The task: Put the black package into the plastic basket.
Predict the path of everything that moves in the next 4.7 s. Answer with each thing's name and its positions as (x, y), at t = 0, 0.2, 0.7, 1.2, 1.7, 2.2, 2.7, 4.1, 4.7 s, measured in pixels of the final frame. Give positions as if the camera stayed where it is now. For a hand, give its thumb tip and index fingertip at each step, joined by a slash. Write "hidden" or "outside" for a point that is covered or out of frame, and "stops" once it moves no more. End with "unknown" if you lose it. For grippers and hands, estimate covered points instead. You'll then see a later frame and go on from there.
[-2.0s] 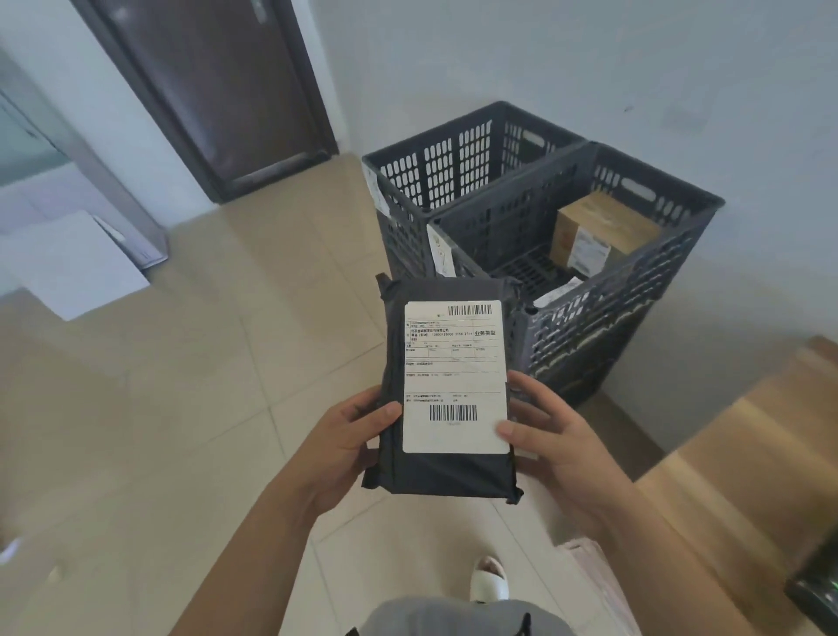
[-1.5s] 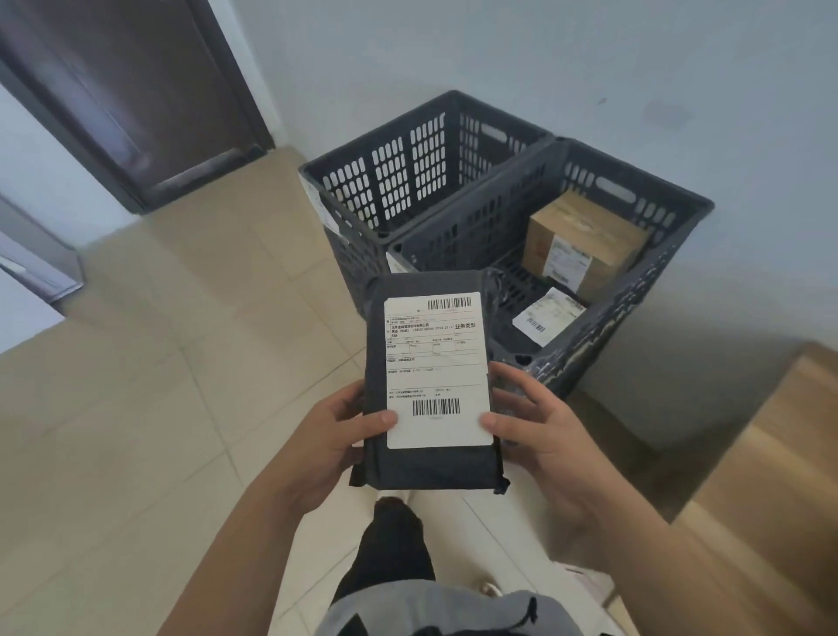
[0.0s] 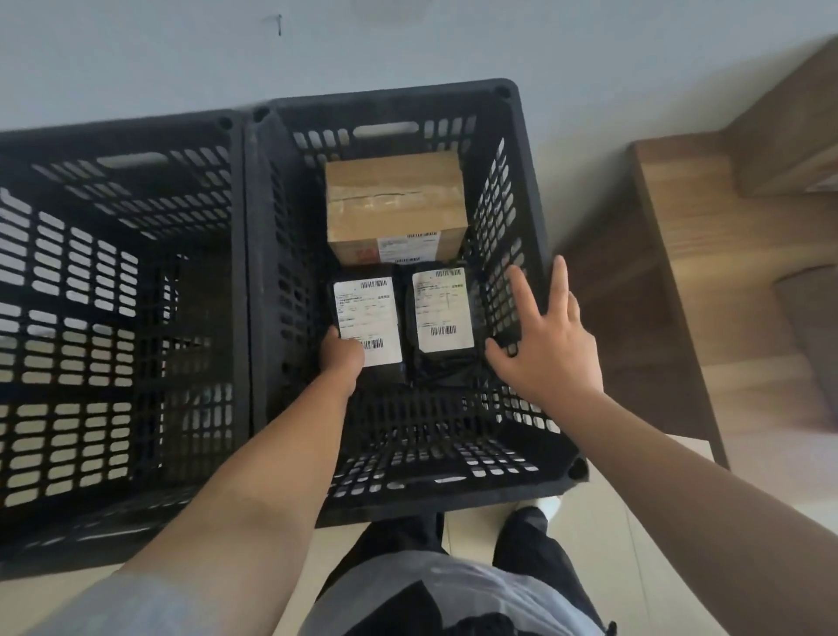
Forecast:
flat black package with white label: (368, 328) (371, 327) (375, 327) (370, 319) (380, 314) (379, 315) (380, 315) (382, 326) (382, 326)
left hand: (346, 345)/(358, 331) (347, 349)/(352, 331) (355, 345)/(334, 320) (410, 338)/(361, 296) (414, 335)/(379, 289) (423, 330)/(392, 291) (421, 334)/(393, 293) (468, 355)/(472, 302) (457, 324)/(439, 282)

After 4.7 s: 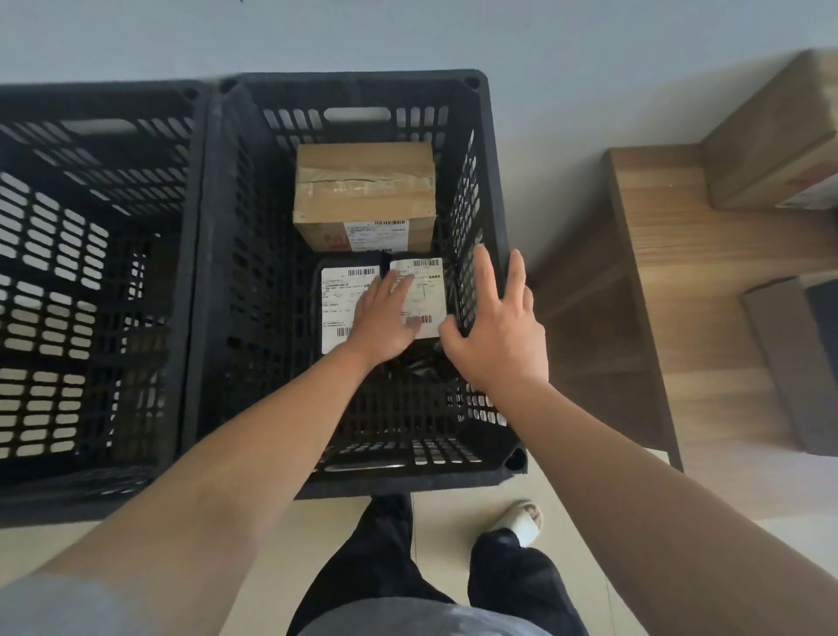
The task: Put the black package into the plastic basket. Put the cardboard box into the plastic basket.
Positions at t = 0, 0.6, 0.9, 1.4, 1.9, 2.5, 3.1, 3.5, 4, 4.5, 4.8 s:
left hand: (420, 315)/(406, 273) (700, 416)/(744, 402) outside outside outside outside outside outside outside outside outside
right hand: (449, 314)/(482, 244) (791, 429)/(817, 380) outside outside outside outside outside outside outside outside outside

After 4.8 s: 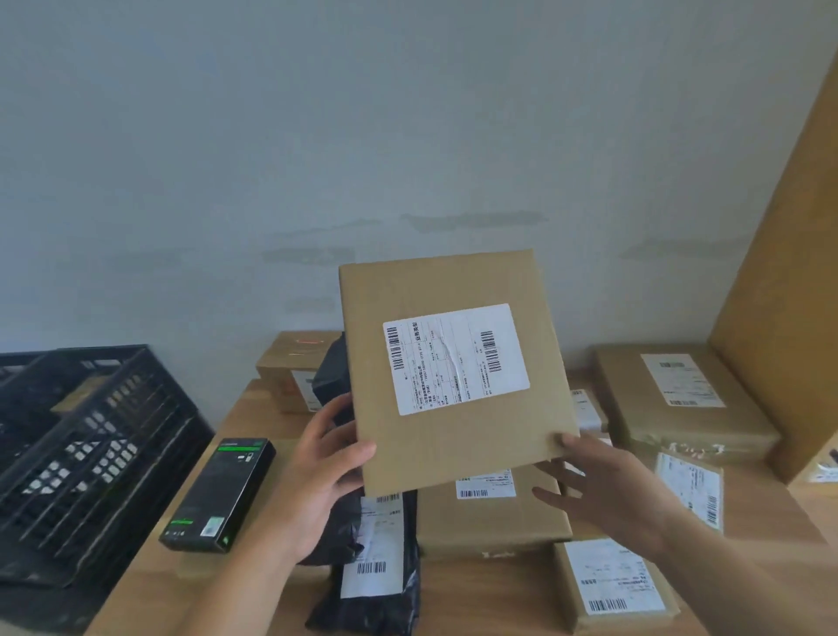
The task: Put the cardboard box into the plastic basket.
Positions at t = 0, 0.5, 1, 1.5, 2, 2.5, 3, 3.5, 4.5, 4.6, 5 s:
square cardboard box with white label: (456, 367) (453, 450) (486, 403) (523, 391) (521, 391) (438, 421) outside outside outside outside outside
left hand: (383, 455)/(365, 397) (321, 463)/(363, 371) (388, 431)/(382, 341) (410, 485)/(404, 390) (373, 508)/(381, 396) (307, 566)/(302, 434) outside unknown
right hand: (566, 447)/(538, 427) (565, 481)/(530, 368) (602, 462)/(571, 398) (637, 446)/(603, 417) (680, 470)/(640, 399) (591, 483)/(556, 411) outside/(226, 571) outside outside outside outside

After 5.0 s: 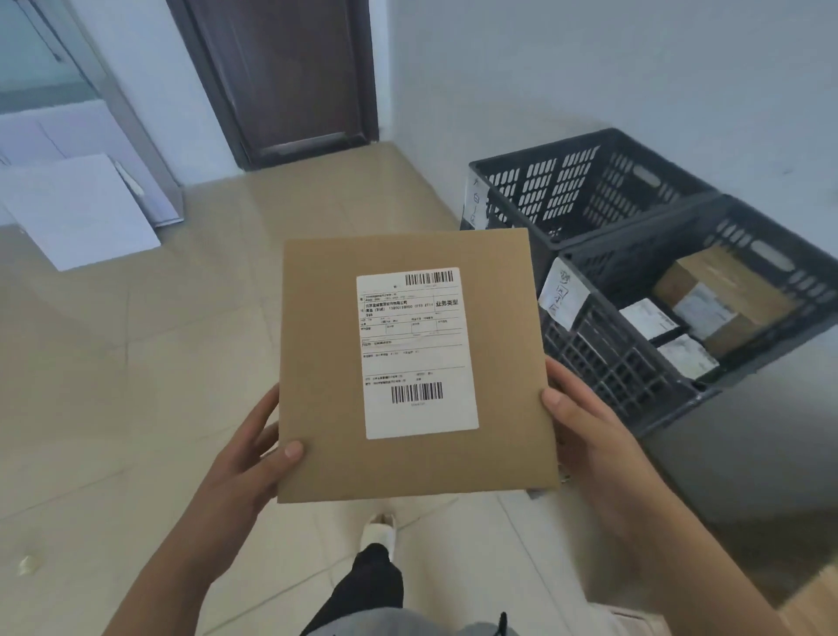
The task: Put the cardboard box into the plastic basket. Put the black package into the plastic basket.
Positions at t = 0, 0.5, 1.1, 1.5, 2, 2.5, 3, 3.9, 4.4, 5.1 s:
square cardboard box with white label: (415, 363) (444, 144) (555, 106) (591, 119) (568, 189) (589, 215) (587, 226) (580, 225) (580, 225) hidden
left hand: (302, 455)/(292, 379) (379, 180)/(370, 159) (505, 105)/(502, 83) (542, 101)/(547, 101) (556, 128)/(557, 129) (547, 165)/(553, 156) (545, 165)/(550, 158) (564, 142)/(577, 141) (559, 221)/(566, 227) (656, 447)/(679, 465)
right hand: (541, 390)/(524, 352) (486, 204)/(486, 226) (545, 138)/(525, 149) (566, 137)/(552, 164) (553, 183)/(534, 217) (566, 216)/(559, 237) (563, 227)/(555, 248) (539, 178)/(543, 186) (563, 247)/(571, 246) (625, 540)/(638, 529)

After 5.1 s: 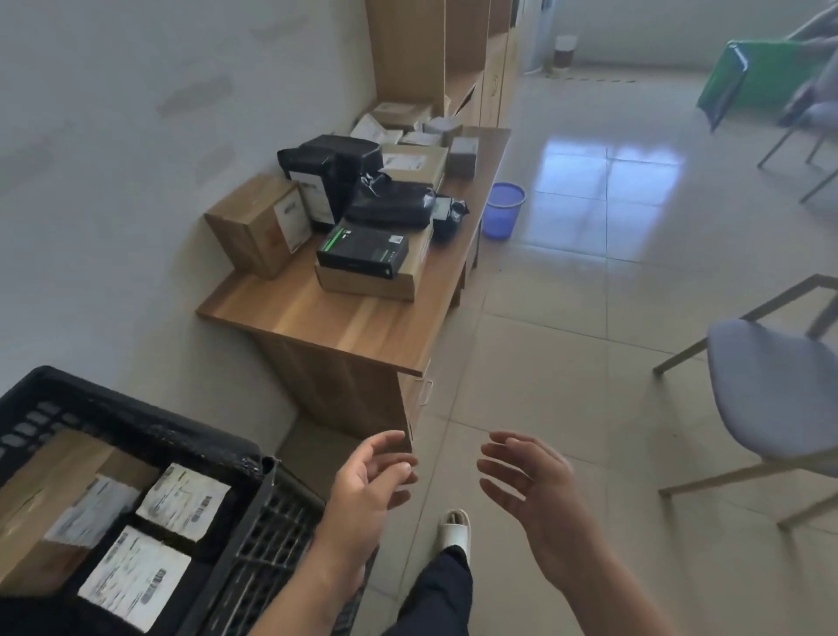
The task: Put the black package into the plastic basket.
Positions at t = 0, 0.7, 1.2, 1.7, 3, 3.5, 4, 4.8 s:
wrinkled black package with white label: (392, 203) (392, 203) (392, 203) (388, 203) (402, 168) (377, 163) (405, 167) (447, 142)
left hand: (402, 465)/(408, 441) (442, 237)/(445, 227) (436, 185)/(436, 174) (413, 198)/(410, 188) (370, 140)/(365, 157) (365, 131)/(341, 142) (418, 137)/(386, 153) (450, 125)/(442, 97)
right hand: (505, 447)/(487, 443) (513, 216)/(500, 216) (462, 160)/(456, 159) (407, 215)/(395, 194) (424, 144)/(404, 162) (415, 159)/(402, 164) (447, 168)/(429, 167) (463, 141)/(446, 147)

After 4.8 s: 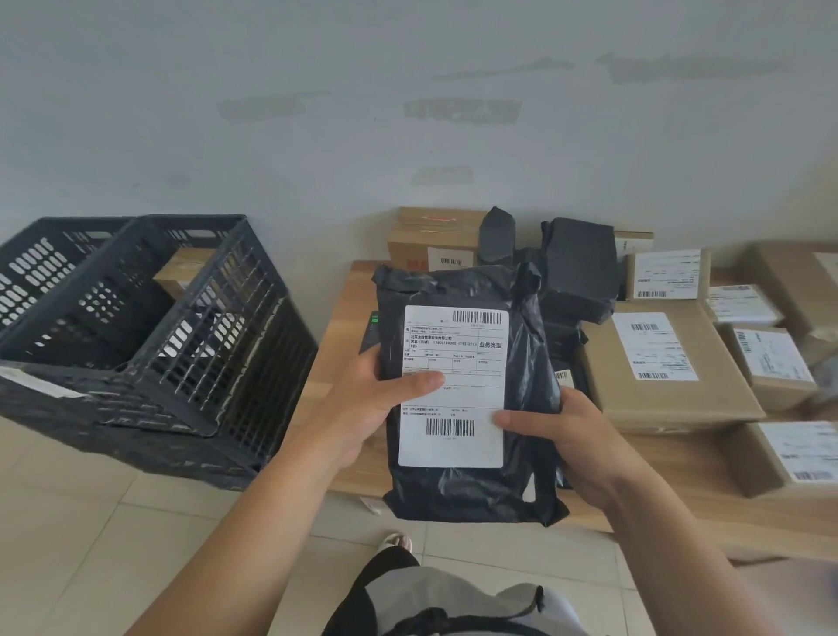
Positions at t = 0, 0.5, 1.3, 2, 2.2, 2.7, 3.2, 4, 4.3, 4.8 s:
wrinkled black package with white label: (466, 391) (481, 379) (28, 529) outside outside outside (84, 300) (196, 325) (187, 317) (198, 324)
left hand: (450, 378)/(441, 335) (398, 476)/(396, 416) (6, 583)/(12, 520) outside outside outside (73, 309)/(76, 294) (191, 342)/(204, 335) (193, 330)/(196, 304) (227, 336)/(232, 313)
right hand: (495, 421)/(487, 396) (504, 407)/(501, 385) (119, 512)/(114, 485) (28, 533)/(14, 524) (24, 481)/(8, 476) (46, 358)/(42, 353) (150, 298)/(194, 280) (172, 301)/(208, 296) stops

